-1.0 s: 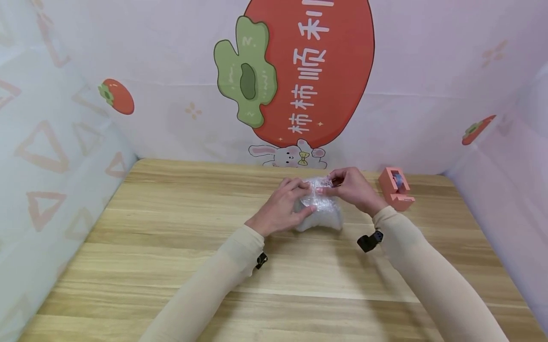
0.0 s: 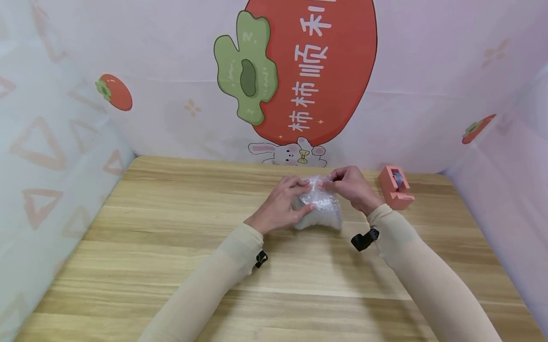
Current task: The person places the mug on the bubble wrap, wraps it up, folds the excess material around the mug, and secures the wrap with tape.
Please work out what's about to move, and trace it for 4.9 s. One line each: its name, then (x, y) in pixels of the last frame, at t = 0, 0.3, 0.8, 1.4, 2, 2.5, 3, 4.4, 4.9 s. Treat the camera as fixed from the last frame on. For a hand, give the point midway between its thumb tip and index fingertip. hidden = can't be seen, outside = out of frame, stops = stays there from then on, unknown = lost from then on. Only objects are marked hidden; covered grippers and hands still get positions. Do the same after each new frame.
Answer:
mug wrapped in bubble wrap: (319, 204) (318, 204) (316, 205) (313, 207) stops
right hand: (320, 185) (319, 185) (313, 180) (316, 188) (317, 191) (315, 193) (316, 198) (398, 199) (401, 194)

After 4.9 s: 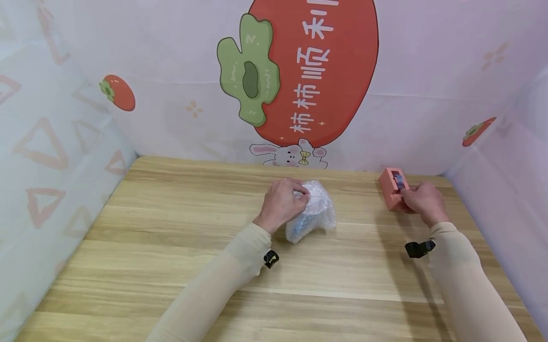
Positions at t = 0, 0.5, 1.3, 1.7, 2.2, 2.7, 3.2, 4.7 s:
right hand: (401, 196) (402, 193) (407, 195) (404, 195) (409, 199) (413, 201) (419, 210) (410, 201)

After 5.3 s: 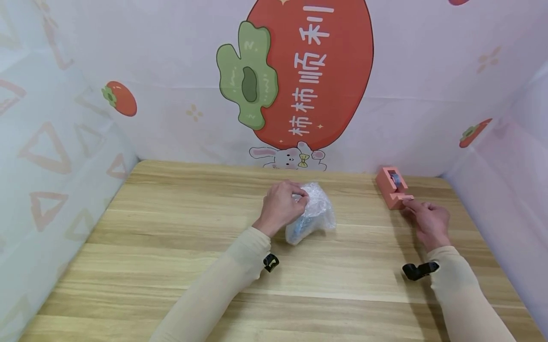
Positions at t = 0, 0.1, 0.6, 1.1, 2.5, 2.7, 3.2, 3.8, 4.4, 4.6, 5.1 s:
piece of clear tape: hidden hidden (404, 204) (387, 206) (348, 200) (329, 198) (315, 193) stops
right hand: (411, 207) (412, 207) (408, 211) (392, 210) (355, 204) (339, 200) (318, 193) (315, 195) (314, 195) (315, 196) (318, 201)

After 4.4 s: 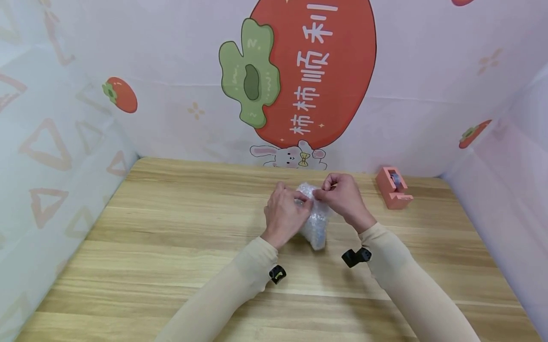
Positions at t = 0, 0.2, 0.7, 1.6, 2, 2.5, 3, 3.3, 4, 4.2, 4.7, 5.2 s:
right hand: (315, 193) (316, 194) (319, 199) (324, 208) (331, 208) (330, 212) (331, 213) (329, 213) (329, 215) (328, 216) (332, 214) (321, 189)

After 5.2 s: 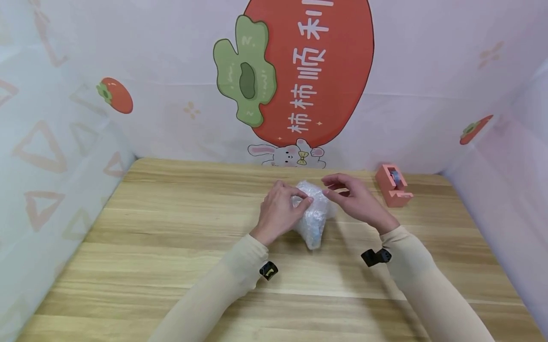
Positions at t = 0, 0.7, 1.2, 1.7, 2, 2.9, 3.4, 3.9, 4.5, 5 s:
left hand: (306, 200) (305, 204) (293, 196) (295, 196) (298, 194) (298, 198) (300, 198) (306, 202) (305, 200) (304, 197)
right hand: (319, 188) (314, 195) (320, 200) (323, 213) (323, 220) (321, 205) (320, 209) (319, 213) (377, 189) (398, 194)

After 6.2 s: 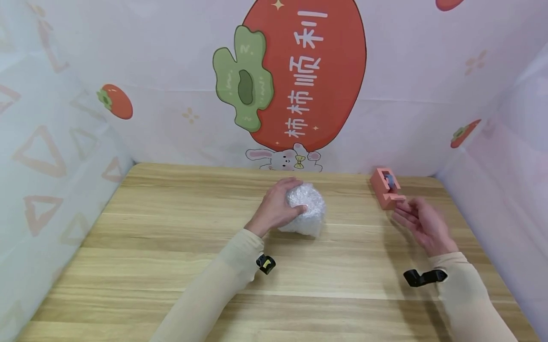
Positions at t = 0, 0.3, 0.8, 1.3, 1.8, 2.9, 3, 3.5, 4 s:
piece of clear tape: hidden hidden hidden (397, 205) (367, 211) (308, 190) (307, 191) (304, 192) (302, 193)
right hand: (402, 200) (395, 206) (394, 206) (394, 210) (372, 214) (309, 193) (308, 192) (306, 194) (307, 197)

